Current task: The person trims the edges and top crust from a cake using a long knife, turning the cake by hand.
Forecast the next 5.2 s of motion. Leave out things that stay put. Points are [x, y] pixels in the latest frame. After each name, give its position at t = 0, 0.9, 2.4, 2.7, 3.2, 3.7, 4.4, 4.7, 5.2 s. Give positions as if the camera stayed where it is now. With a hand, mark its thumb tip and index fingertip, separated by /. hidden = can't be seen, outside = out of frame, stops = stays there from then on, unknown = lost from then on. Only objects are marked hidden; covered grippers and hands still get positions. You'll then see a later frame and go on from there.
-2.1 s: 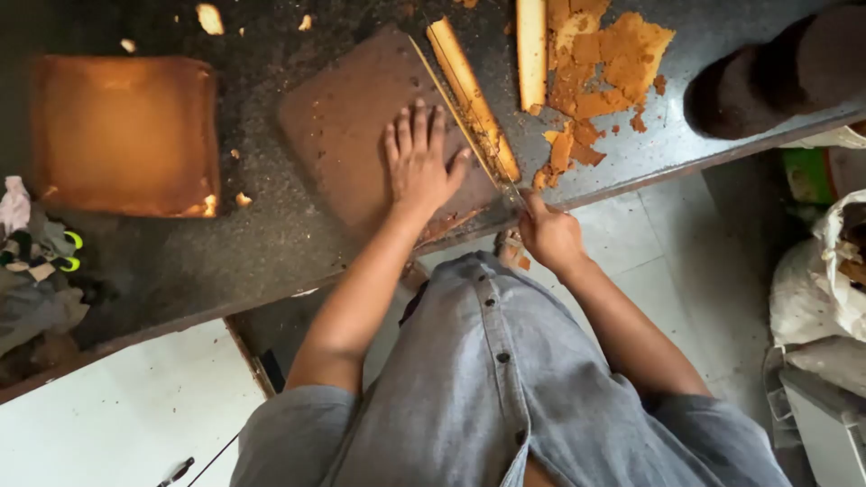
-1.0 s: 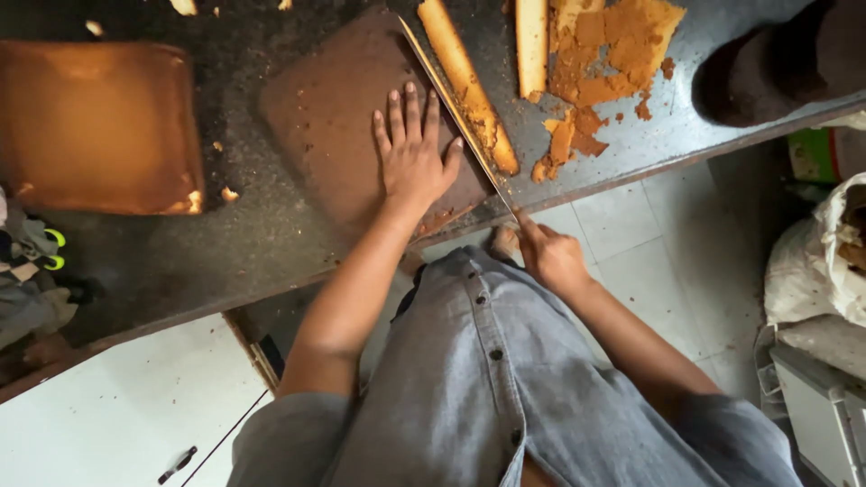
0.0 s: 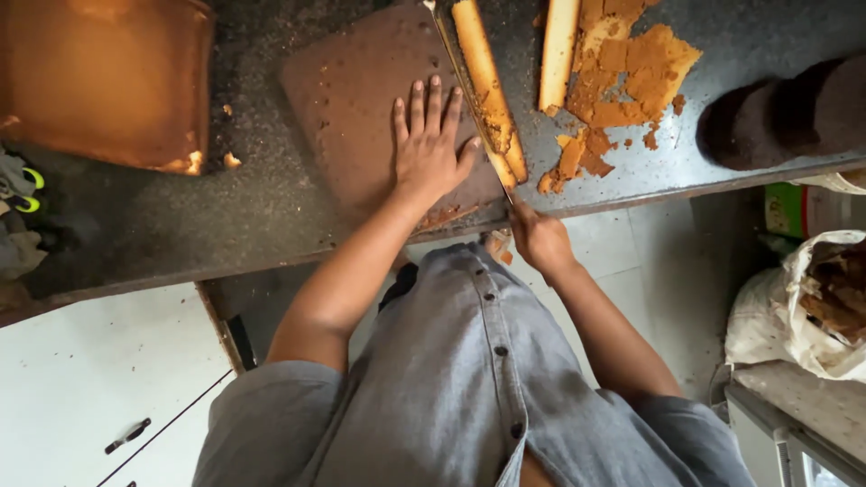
long knife with wooden handle: [480, 129] [481, 144] [472, 105] [474, 112] [472, 106] [478, 128] [468, 115] stops
golden cake edge strip: [489, 89] [493, 80] [536, 57] stops
left hand: [475, 141]/[454, 89] [472, 142]/[449, 90] [456, 145]/[432, 96] [464, 117]/[444, 67] [464, 120]/[442, 69] [461, 116]/[440, 62] [456, 107]/[437, 58] stops
right hand: [513, 219]/[513, 199] [518, 224]/[513, 197] [510, 213]/[502, 177] [500, 224]/[503, 182] [508, 218]/[501, 176] [508, 214]/[508, 190] [502, 208]/[499, 181] [495, 206]/[493, 177] [497, 206]/[493, 178]

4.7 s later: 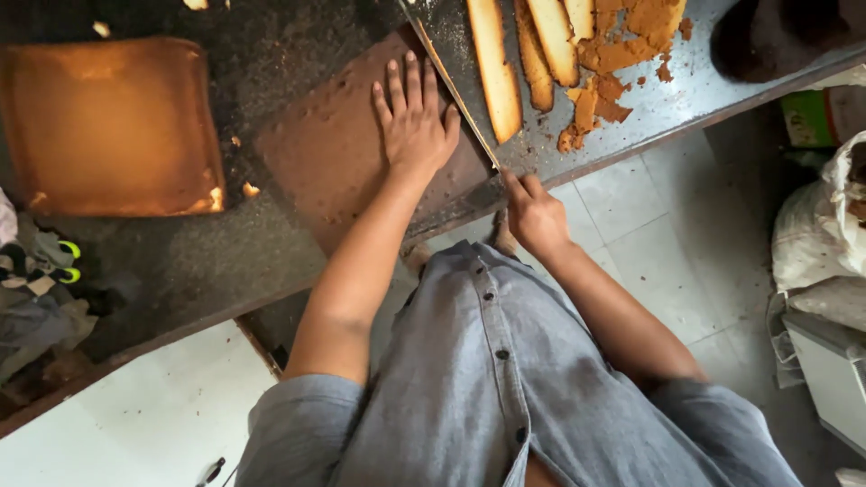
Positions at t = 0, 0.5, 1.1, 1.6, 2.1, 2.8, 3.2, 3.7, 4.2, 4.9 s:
square dark brown cake: [372, 139] [372, 139] [372, 139] [372, 139] [372, 139] [372, 139] [372, 139] [372, 139] [372, 139] [355, 164]
long knife with wooden handle: [463, 108] [462, 108] [475, 134] [460, 96] [465, 105] [483, 150] [470, 127] [464, 104] [505, 114] [426, 77]
pale cake strip with browned edge: [494, 68] [494, 68] [494, 68] [494, 68] [494, 68] [494, 68] [494, 68] [494, 68] [486, 49] [555, 19]
pale thin cake strip: hidden hidden [456, 75] [460, 63] [460, 63] [460, 63] [460, 63] [460, 63] [457, 45] [517, 13]
left hand: [454, 107]/[424, 60] [451, 107]/[422, 59] [451, 105]/[423, 57] [467, 129]/[440, 82] [469, 129]/[442, 82] [467, 136]/[438, 90] [453, 108]/[420, 62] [457, 109]/[425, 64] [423, 102]/[383, 58] [334, 196]/[301, 195]
right hand: [514, 199]/[506, 170] [516, 199]/[506, 171] [521, 210]/[514, 186] [505, 172]/[497, 143] [508, 187]/[500, 163] [535, 239]/[528, 217] [523, 204]/[512, 176] [518, 188]/[507, 164] [543, 184]/[540, 163] [450, 129]/[449, 115]

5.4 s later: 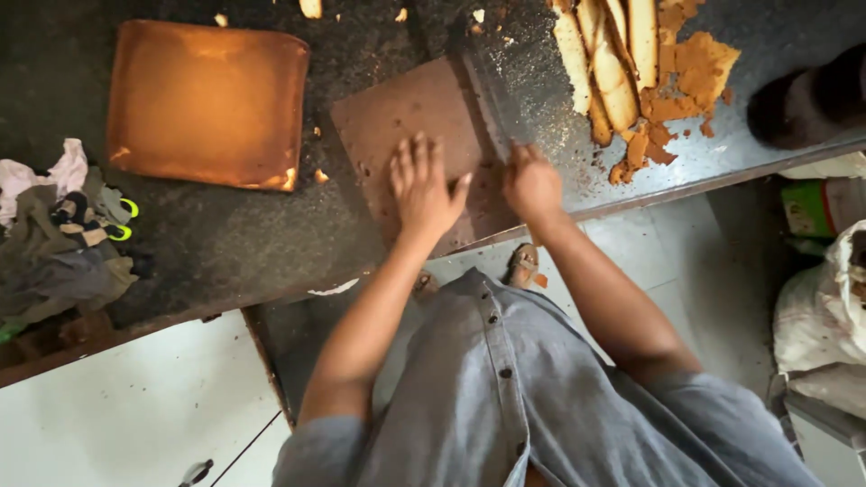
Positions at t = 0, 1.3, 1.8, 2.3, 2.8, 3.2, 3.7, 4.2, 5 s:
square dark brown cake: [426, 156] [436, 138] stops
long knife with wooden handle: [494, 115] [495, 107] [500, 114] [504, 139] [508, 145] [504, 116] [503, 117] [507, 122] [521, 168]
orange-brown cake crust strip: hidden hidden hidden [512, 80] [518, 116] [543, 88] stops
left hand: [466, 176]/[435, 138] [495, 130]/[481, 84] [511, 167]/[496, 119] [513, 172]/[502, 126] [512, 174]/[500, 129] [507, 176]/[491, 131] [508, 170]/[490, 127] [511, 167]/[492, 125] [525, 186]/[514, 136]
right hand: [513, 164]/[511, 145] [519, 158]/[512, 139] [525, 179]/[522, 158] [540, 221]/[536, 203] [535, 244]/[535, 227] [522, 188]/[524, 170] [530, 192]/[527, 180] [535, 195]/[532, 182] [564, 272]/[560, 251]

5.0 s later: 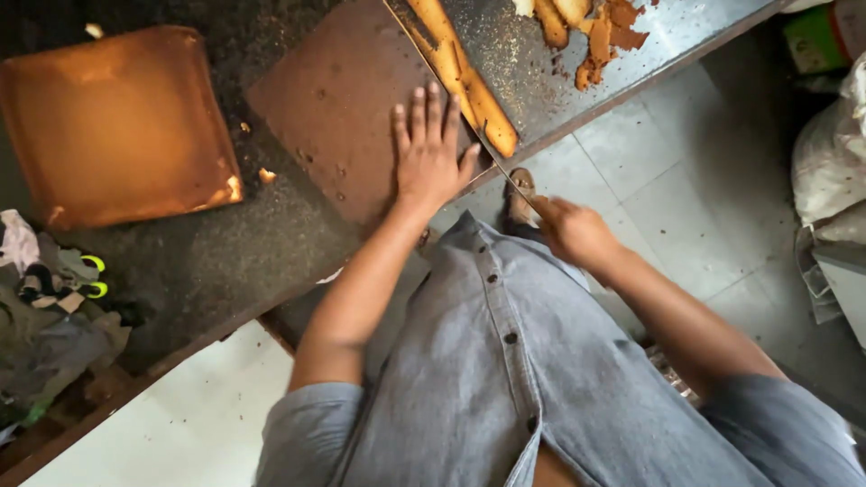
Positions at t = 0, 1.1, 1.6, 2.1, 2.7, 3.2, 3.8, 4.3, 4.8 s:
long knife with wooden handle: [471, 124] [461, 103] [464, 108] [459, 100] [457, 96] [456, 92] [465, 107] [503, 98] [474, 122]
orange-brown cake crust strip: [453, 57] [453, 57] [453, 57] [453, 57] [453, 57] [453, 57] [453, 57] [498, 16] [495, 30]
curled cake crust strip: [476, 97] [511, 81] [511, 81] [511, 81] [511, 81] [511, 81] [511, 81] [529, 74] [523, 64]
left hand: [476, 146]/[448, 95] [438, 88]/[405, 41] [440, 84]/[405, 36] [439, 87]/[404, 37] [441, 87]/[407, 38] [440, 87]/[407, 39] [439, 90]/[405, 43] [458, 105]/[424, 63] [458, 121]/[427, 77]
right hand: [544, 224]/[535, 202] [519, 186]/[513, 160] [519, 197]/[514, 166] [517, 187]/[508, 155] [517, 173]/[504, 142] [510, 164]/[498, 141] [520, 183]/[518, 172] [532, 166]/[532, 151] [528, 206]/[520, 190]

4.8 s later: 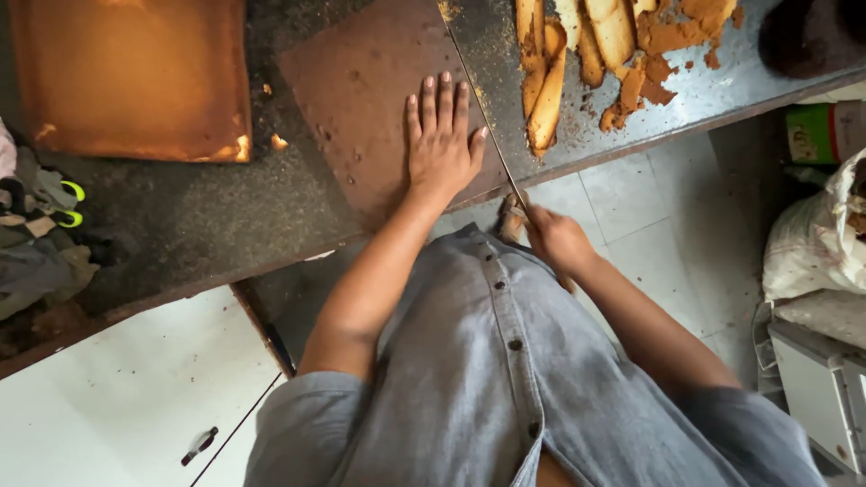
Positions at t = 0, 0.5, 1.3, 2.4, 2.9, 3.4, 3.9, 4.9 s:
square dark brown cake: [395, 111] [397, 121] [407, 91] stops
long knife with wooden handle: [492, 135] [577, 117] [535, 83] [530, 94] [528, 114] [537, 105] [530, 115] [542, 136]
left hand: [481, 131]/[460, 83] [461, 219]/[460, 162] [512, 133]/[507, 84] [511, 128]/[507, 82] [511, 129]/[507, 83] [510, 131]/[501, 84] stops
right hand: [530, 226]/[525, 210] [570, 196]/[576, 193] [541, 135]/[539, 152] [539, 154]/[540, 172] [543, 188]/[545, 207] [559, 181]/[564, 200] [547, 189]/[552, 208] [557, 218]/[559, 236]

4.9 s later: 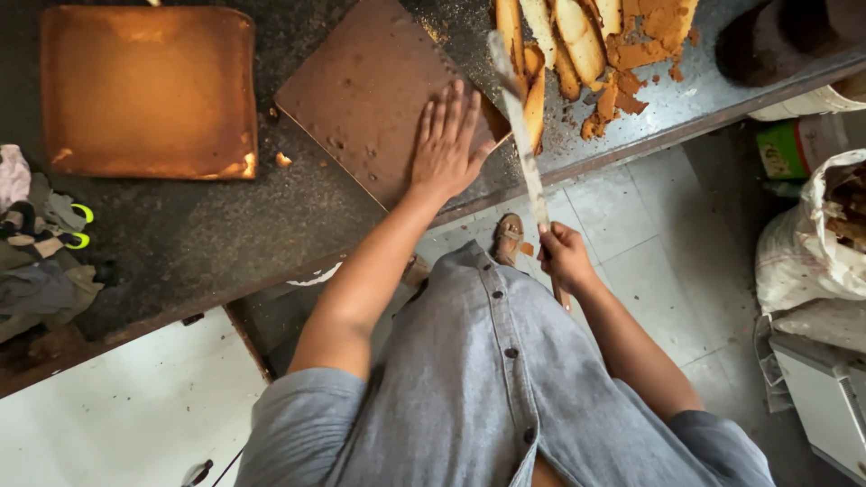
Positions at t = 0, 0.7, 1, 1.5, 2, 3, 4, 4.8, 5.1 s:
square dark brown cake: [392, 106] [392, 106] [392, 106] [392, 106] [392, 106] [386, 101] [397, 86] [406, 83] [406, 83]
long knife with wooden handle: [524, 146] [495, 139] [490, 140] [500, 128] [476, 125] [491, 154] [505, 111] [492, 152] [509, 118]
left hand: [491, 141]/[476, 93] [481, 150]/[468, 106] [480, 149]/[467, 105] [477, 151]/[460, 106] [476, 152]/[460, 105] [468, 181]/[452, 133] [471, 169]/[446, 124] [484, 166]/[469, 122] [485, 163]/[464, 117]
right hand: [541, 226]/[544, 244] [524, 209]/[532, 228] [520, 210]/[528, 229] [535, 201]/[542, 218] [516, 198]/[527, 212] [532, 221]/[546, 237] [533, 179]/[538, 198] [535, 218]/[543, 235] [544, 195]/[550, 214]

